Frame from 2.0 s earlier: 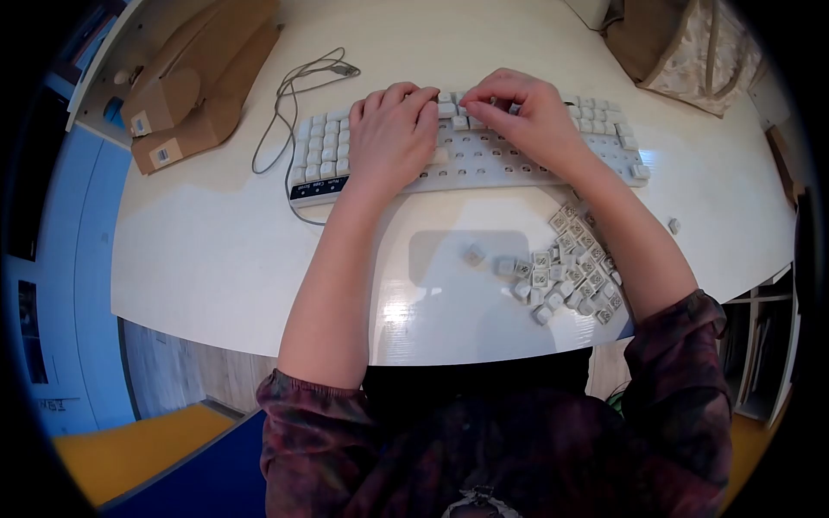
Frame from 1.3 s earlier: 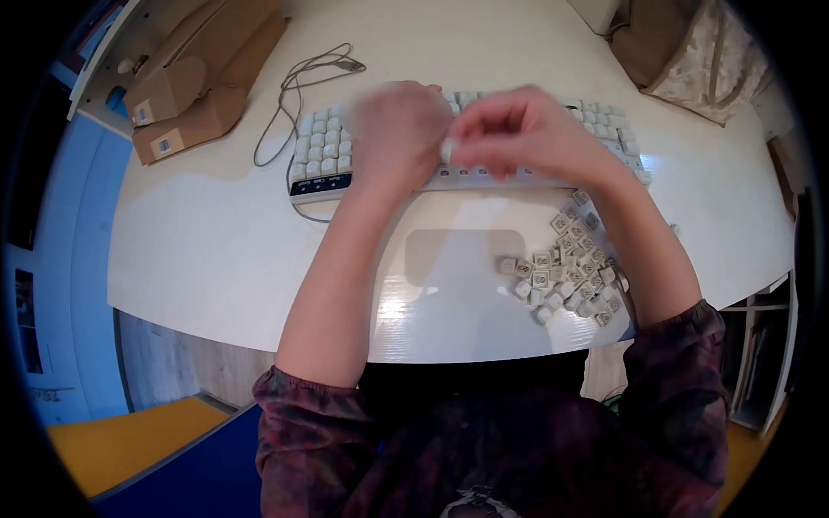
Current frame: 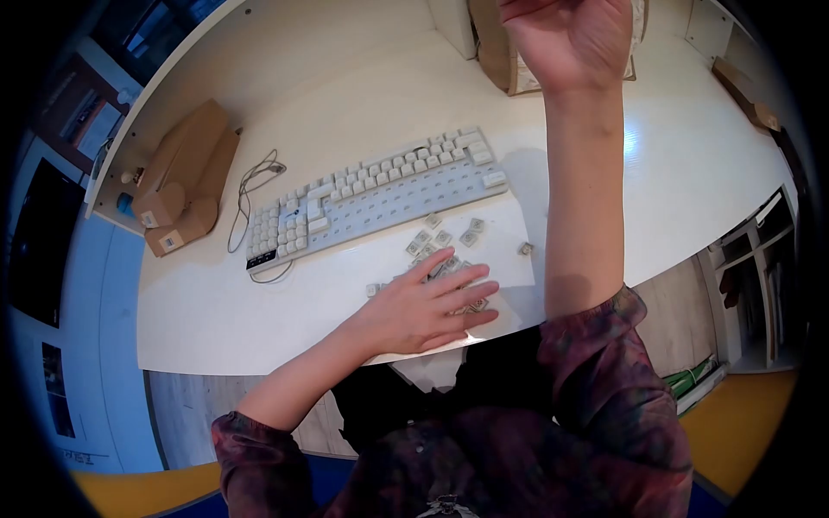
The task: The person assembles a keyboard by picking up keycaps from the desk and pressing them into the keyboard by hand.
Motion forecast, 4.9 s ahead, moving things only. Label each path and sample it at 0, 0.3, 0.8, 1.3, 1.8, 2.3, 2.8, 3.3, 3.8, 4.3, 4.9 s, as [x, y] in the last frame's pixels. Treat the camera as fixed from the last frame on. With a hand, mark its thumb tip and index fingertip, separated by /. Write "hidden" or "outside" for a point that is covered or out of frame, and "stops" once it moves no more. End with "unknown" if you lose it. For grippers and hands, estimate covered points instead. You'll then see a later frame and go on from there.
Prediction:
white keycap: hidden hidden hidden hidden hidden outside [249, 197] [239, 207] [236, 217] [237, 216] [257, 207]
pile of white keycaps: [443, 269] [446, 242] [434, 250] [426, 251] [444, 250] [439, 256] stops
left hand: [464, 334]/[494, 314] [473, 282]/[494, 259] [548, 283]/[573, 259] [521, 245]/[534, 216] [428, 299]/[401, 234] [324, 190]/[307, 155] [273, 196]/[286, 186] [269, 199]/[288, 191] [267, 202]/[283, 200] [266, 202]/[278, 202] [280, 194]/[291, 195]

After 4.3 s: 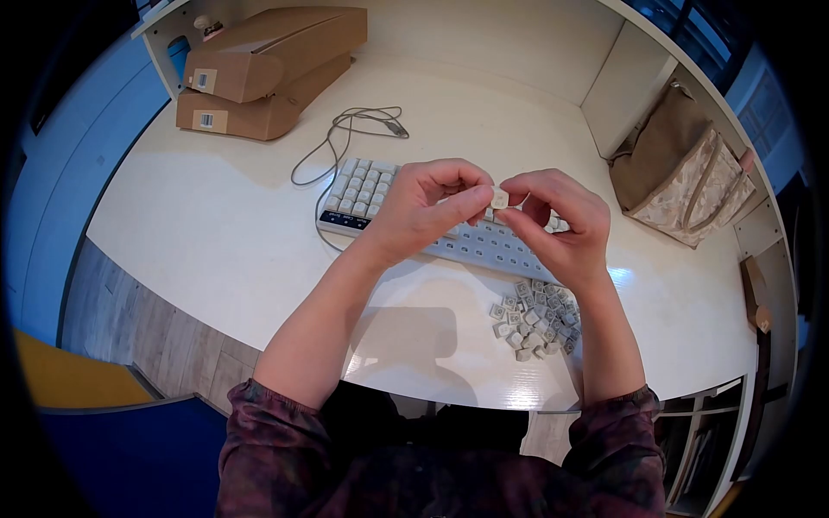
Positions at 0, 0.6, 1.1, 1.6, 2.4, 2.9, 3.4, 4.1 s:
white keycap: [500, 198] [487, 192] [463, 204] stops
left hand: [487, 191]/[491, 199] [477, 186]/[477, 192] [449, 186]/[443, 166] [456, 199]/[443, 174] [454, 197]/[444, 175] [450, 198]/[442, 179] [493, 221]/[501, 204] [519, 286]/[526, 278]
right hand: [504, 211]/[508, 189] [491, 205]/[493, 183] [469, 212]/[470, 199] [465, 212]/[467, 203] [467, 213]/[467, 205] [472, 218]/[469, 208] [525, 165]/[513, 161] [528, 162]/[513, 158]

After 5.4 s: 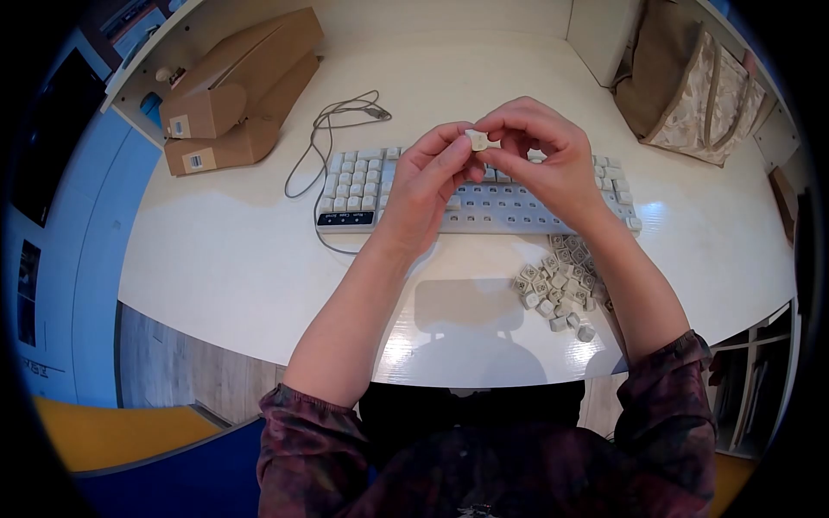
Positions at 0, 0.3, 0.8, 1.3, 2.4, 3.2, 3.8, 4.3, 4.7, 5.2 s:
white keycap: [477, 139] [474, 136] [467, 171] [461, 187] stops
left hand: [460, 137]/[481, 130] [460, 138]/[477, 131] [438, 137]/[424, 119] [456, 185]/[433, 141] [460, 184]/[437, 148] [446, 167]/[434, 148] [457, 184]/[434, 146] [445, 160]/[429, 137] [356, 108]/[371, 109] [515, 222]/[531, 202]
right hand: [487, 153]/[479, 129] [484, 152]/[479, 130] [475, 180]/[473, 165] [469, 193]/[467, 183] [470, 191]/[469, 182] [467, 194]/[468, 181] [473, 193]/[470, 186] [479, 200]/[477, 194] [488, 155]/[480, 151] [570, 69]/[544, 62]

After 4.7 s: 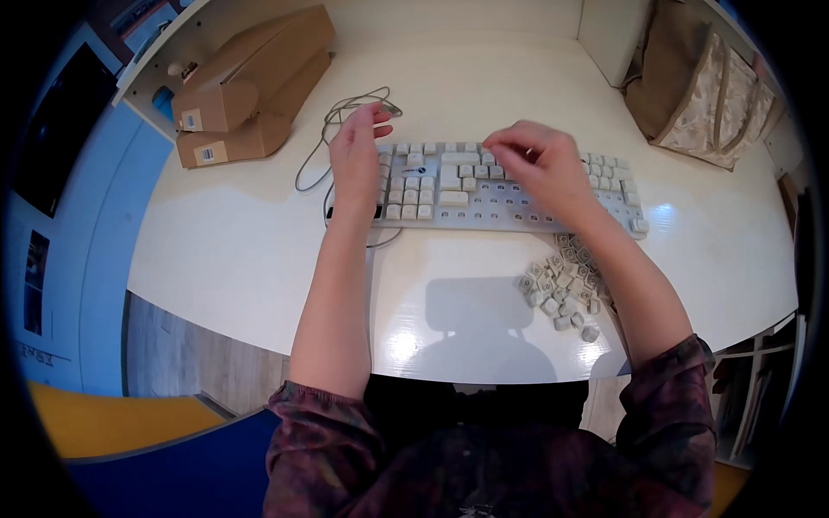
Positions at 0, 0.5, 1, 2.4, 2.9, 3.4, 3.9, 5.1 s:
white keycap: hidden hidden hidden [532, 176] [533, 178] [532, 179] [509, 183] [488, 183]
left hand: [366, 104]/[381, 106] [522, 219]/[538, 200] [542, 258]/[560, 242] [521, 167]/[536, 171] [520, 171]/[533, 178] [521, 173]/[530, 175] [451, 143]/[448, 120] [483, 179]/[474, 145]
right hand: [496, 152]/[488, 149] [576, 68]/[551, 60] [597, 69]/[567, 56] [537, 193]/[539, 167] [536, 194]/[537, 169] [536, 196]/[539, 172] [514, 195]/[515, 177] [497, 191]/[493, 180]

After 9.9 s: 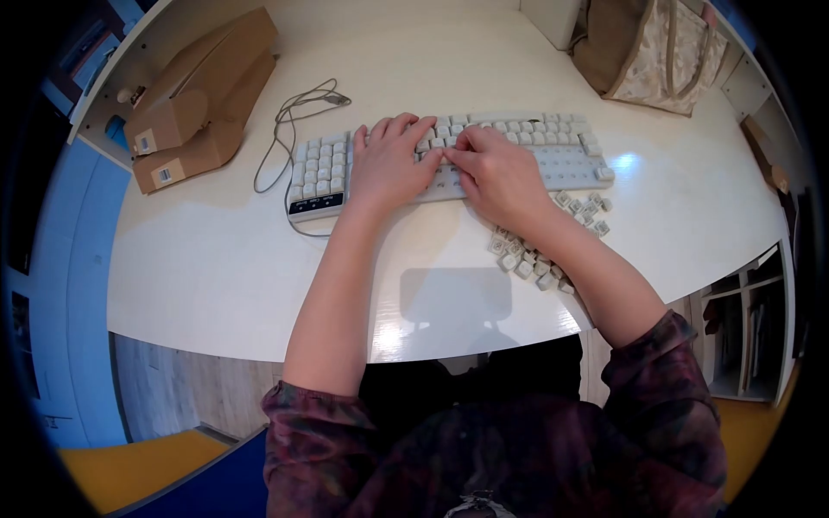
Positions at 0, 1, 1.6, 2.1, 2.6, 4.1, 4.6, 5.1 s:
white keycap: hidden hidden [489, 127] [481, 135] [482, 135] [468, 144] [457, 153] [461, 154]
left hand: [434, 153]/[428, 121] [511, 214]/[514, 204] [476, 141]/[474, 114] [468, 135]/[473, 127] [473, 140]/[476, 117] [432, 139]/[446, 110] [437, 155]/[450, 144] [439, 168]/[456, 154]
right hand: [462, 169]/[455, 160] [517, 109]/[498, 104] [493, 135]/[486, 117] [485, 149]/[485, 128] [484, 151]/[491, 129] [476, 153]/[472, 136] [467, 160]/[463, 148] [473, 158]/[466, 148]

